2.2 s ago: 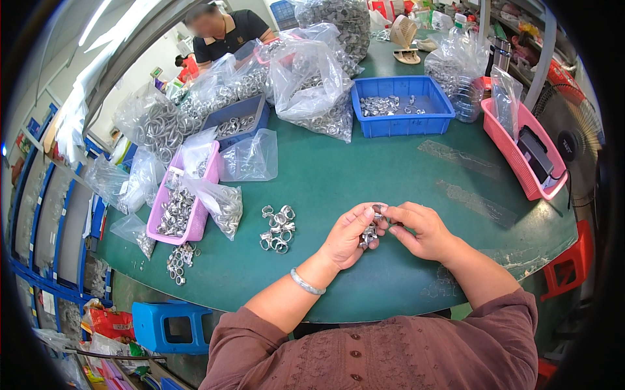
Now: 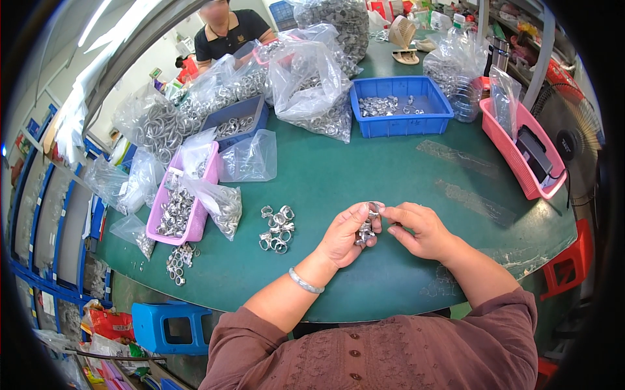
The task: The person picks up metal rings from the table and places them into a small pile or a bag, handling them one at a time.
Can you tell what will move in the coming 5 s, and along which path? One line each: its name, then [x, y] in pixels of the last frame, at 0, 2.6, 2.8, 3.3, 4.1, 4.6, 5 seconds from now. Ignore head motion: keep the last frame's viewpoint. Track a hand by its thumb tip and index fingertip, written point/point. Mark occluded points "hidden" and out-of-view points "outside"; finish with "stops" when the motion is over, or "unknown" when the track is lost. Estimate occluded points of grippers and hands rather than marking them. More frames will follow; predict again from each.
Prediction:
handful of metal rings: [364, 233] [365, 234] [365, 235] [362, 230] [358, 221] [311, 209] hidden
left hand: [363, 204]/[380, 207] [365, 204]/[381, 207] [364, 204]/[381, 207] [354, 201]/[378, 202] [347, 199]/[370, 196] [325, 203]/[324, 203] [302, 219]/[300, 217]
right hand: [393, 230]/[382, 209] [395, 231]/[383, 209] [395, 231]/[384, 209] [398, 224]/[389, 204] [411, 221]/[405, 203] [408, 218]/[404, 204] [409, 216]/[404, 203]

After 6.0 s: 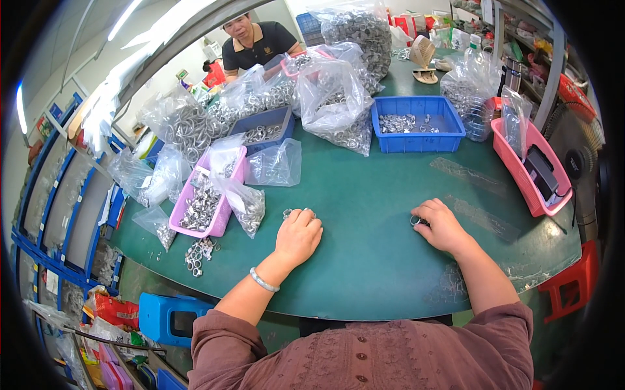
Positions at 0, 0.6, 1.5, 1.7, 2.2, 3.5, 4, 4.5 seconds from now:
metal ring: [415, 220] hidden hidden [414, 219] [413, 218] [397, 223] stops
left hand: [319, 230]/[319, 225] [320, 235]/[322, 225] [327, 236]/[328, 223] [329, 237]/[330, 221] [361, 233]/[360, 213] [388, 222]/[397, 221] [388, 222]/[395, 218] [389, 221]/[398, 211]

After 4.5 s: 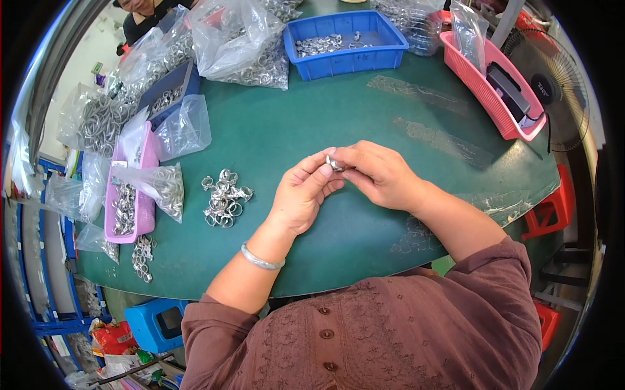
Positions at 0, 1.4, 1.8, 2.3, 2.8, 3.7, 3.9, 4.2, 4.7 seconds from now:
metal ring: [335, 163] hidden [323, 192] [315, 186] [314, 188] [323, 198] [323, 198] hidden hidden
metal ring: hidden [341, 167] [334, 174] [320, 170] [318, 170] hidden hidden hidden hidden
metal ring: hidden hidden hidden [383, 162] [362, 156] [340, 169] [339, 174] [334, 169] [339, 171]
left hand: [326, 165]/[336, 149] [330, 165]/[335, 170] [327, 164]/[339, 173] [303, 161]/[334, 167] [299, 162]/[329, 158] [328, 166]/[338, 172] [327, 168]/[341, 166] [332, 179]/[332, 146] [339, 186]/[333, 143]
right hand: [349, 173]/[334, 156] [347, 181]/[333, 144] [343, 187]/[325, 153] [386, 176]/[375, 154] [366, 169]/[356, 149] [352, 178]/[335, 145] [350, 183]/[330, 154] [353, 181]/[340, 138] [352, 180]/[341, 137]

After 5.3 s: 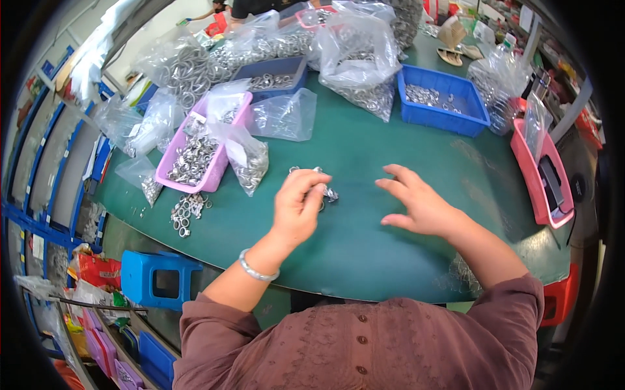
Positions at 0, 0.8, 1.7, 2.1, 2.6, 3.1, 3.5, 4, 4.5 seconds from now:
cluster of metal rings: [327, 192] [303, 199] [315, 206] [327, 205] [323, 203] [323, 201] [322, 198] [325, 197] [329, 186]
left hand: [321, 185]/[327, 179] [296, 193]/[294, 182] [309, 182]/[305, 166] [323, 180]/[324, 162] [314, 165]/[306, 146] [313, 141]/[309, 126] [316, 145]/[312, 132] [313, 143]/[308, 141] [308, 139]/[305, 142]
right hand: [388, 218]/[382, 181] [305, 221]/[295, 180] [311, 216]/[307, 191] [325, 212]/[319, 185] [324, 214]/[318, 189] [323, 212]/[321, 198] [321, 210]/[324, 201] [322, 208]/[328, 203] [322, 194]/[328, 190]

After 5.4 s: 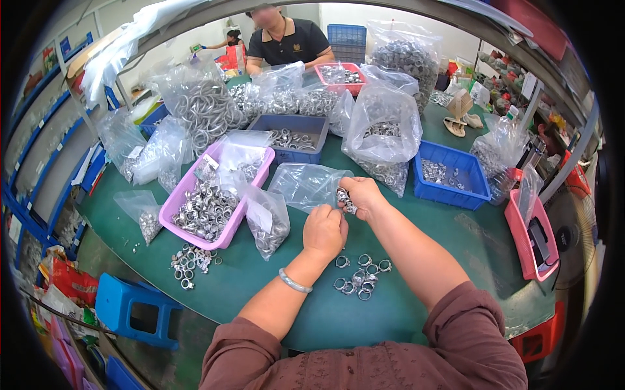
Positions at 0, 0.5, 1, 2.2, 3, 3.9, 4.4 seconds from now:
small clear plastic bag: [309, 187] [312, 192] [312, 192] [312, 192] [320, 193] [311, 195] [316, 193]
cluster of metal rings: [345, 200] [341, 198] [340, 200] [333, 200] [335, 200] [329, 201] [328, 198]
small bunch of metal rings: [364, 278] [364, 278] [364, 278] [364, 278] [357, 284] [339, 202] [330, 202]
right hand: [338, 179]/[339, 185] [337, 175]/[336, 178] [335, 178]/[334, 179] [349, 197]/[348, 192] [355, 291]/[356, 278] [329, 184]/[326, 187] [367, 251]/[372, 223]

